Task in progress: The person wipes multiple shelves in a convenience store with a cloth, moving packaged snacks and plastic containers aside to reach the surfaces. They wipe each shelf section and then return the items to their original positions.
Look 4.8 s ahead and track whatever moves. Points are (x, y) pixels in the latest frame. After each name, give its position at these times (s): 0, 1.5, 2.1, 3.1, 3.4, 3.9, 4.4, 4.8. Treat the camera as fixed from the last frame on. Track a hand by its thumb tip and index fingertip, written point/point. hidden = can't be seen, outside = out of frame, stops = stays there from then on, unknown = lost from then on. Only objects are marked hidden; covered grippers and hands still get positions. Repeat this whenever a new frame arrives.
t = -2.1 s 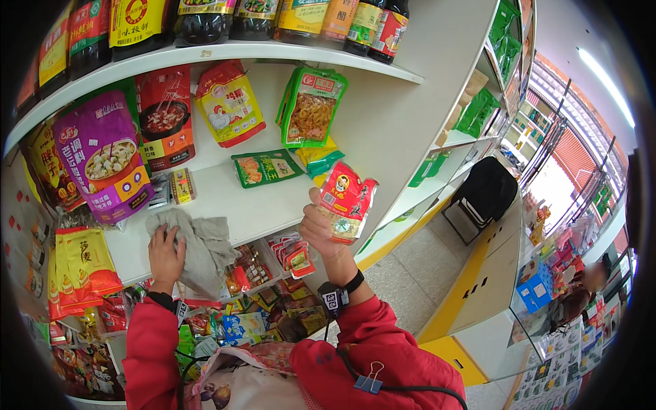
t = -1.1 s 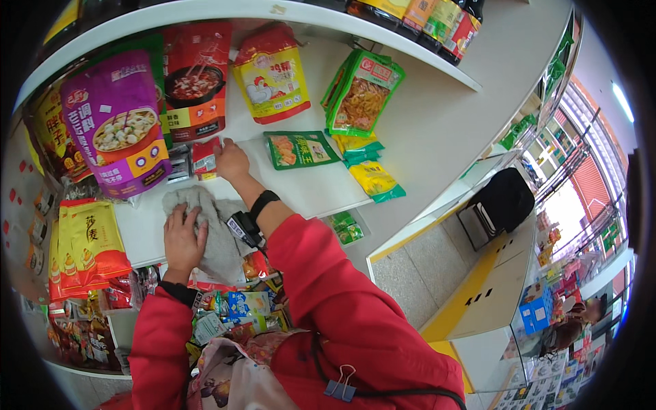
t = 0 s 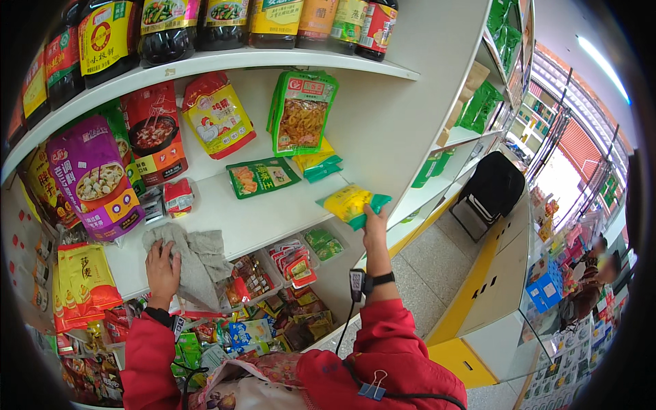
yellow and teal packet: (352, 205) (320, 165) (372, 288) (261, 272) (256, 267) stops
yellow and teal packet: (318, 161) (334, 138) (395, 253) hidden hidden hidden hidden hidden
dark green seasoning packet: (262, 176) (262, 176) (262, 176) (262, 176) (262, 176) (262, 176) (265, 177) (362, 277)
right hand: (365, 205)/(369, 198) (340, 149)/(342, 147) (415, 276)/(413, 269) (265, 261)/(287, 251) (283, 262)/(283, 265) (300, 174)/(312, 171) (292, 168)/(287, 164) (389, 259)/(375, 248)

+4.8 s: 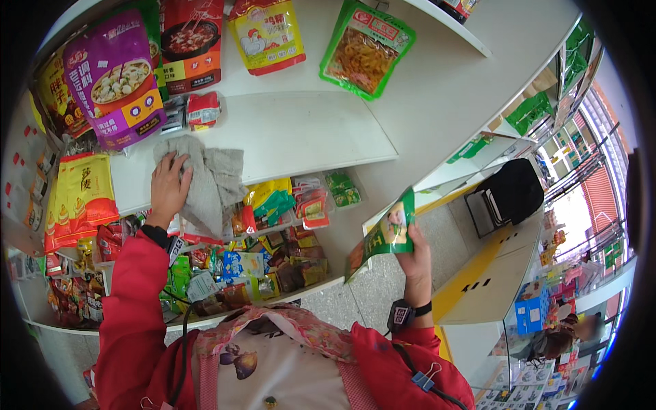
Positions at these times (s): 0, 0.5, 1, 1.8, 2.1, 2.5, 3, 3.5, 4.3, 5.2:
gray cleaning cloth: (207, 184) (207, 183) (210, 180) (366, 159) (368, 162) (433, 210) (433, 292) (440, 284) (264, 114) (334, 95)
dark green seasoning packet: (383, 235) (345, 195) stops
left hand: (188, 171)/(183, 157) (188, 169)/(185, 155) (212, 193)/(190, 155) (378, 169)/(363, 131) (381, 165)/(376, 138) (423, 216)/(423, 196) (451, 275)/(452, 282) (439, 267)/(449, 270) (262, 114)/(262, 86) (334, 109)/(333, 91)
right hand: (413, 225)/(401, 209) (317, 211)/(311, 208) (321, 258)/(315, 260) (370, 327)/(367, 327) (374, 336)/(371, 336) (376, 356)/(373, 358) (420, 322)/(413, 313) (456, 269)/(454, 264) (413, 218)/(413, 211) (447, 151)/(450, 151)

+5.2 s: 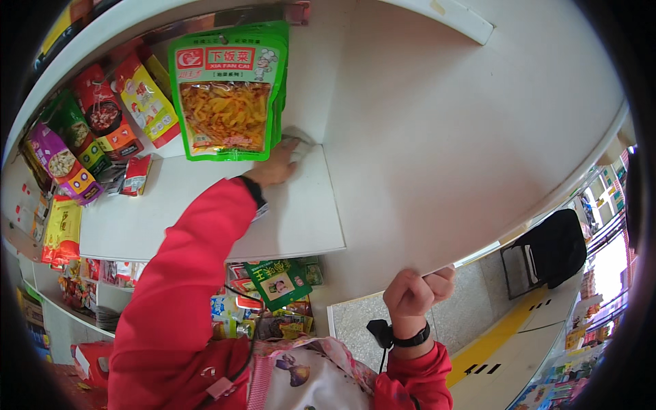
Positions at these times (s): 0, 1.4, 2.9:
gray cleaning cloth: (294, 147) (361, 359) (369, 352)
left hand: (293, 165)/(295, 141) (341, 352)/(361, 343) (356, 356)/(370, 325)
right hand: (407, 263)/(399, 272) (399, 374)/(387, 349) (400, 356)/(401, 342)

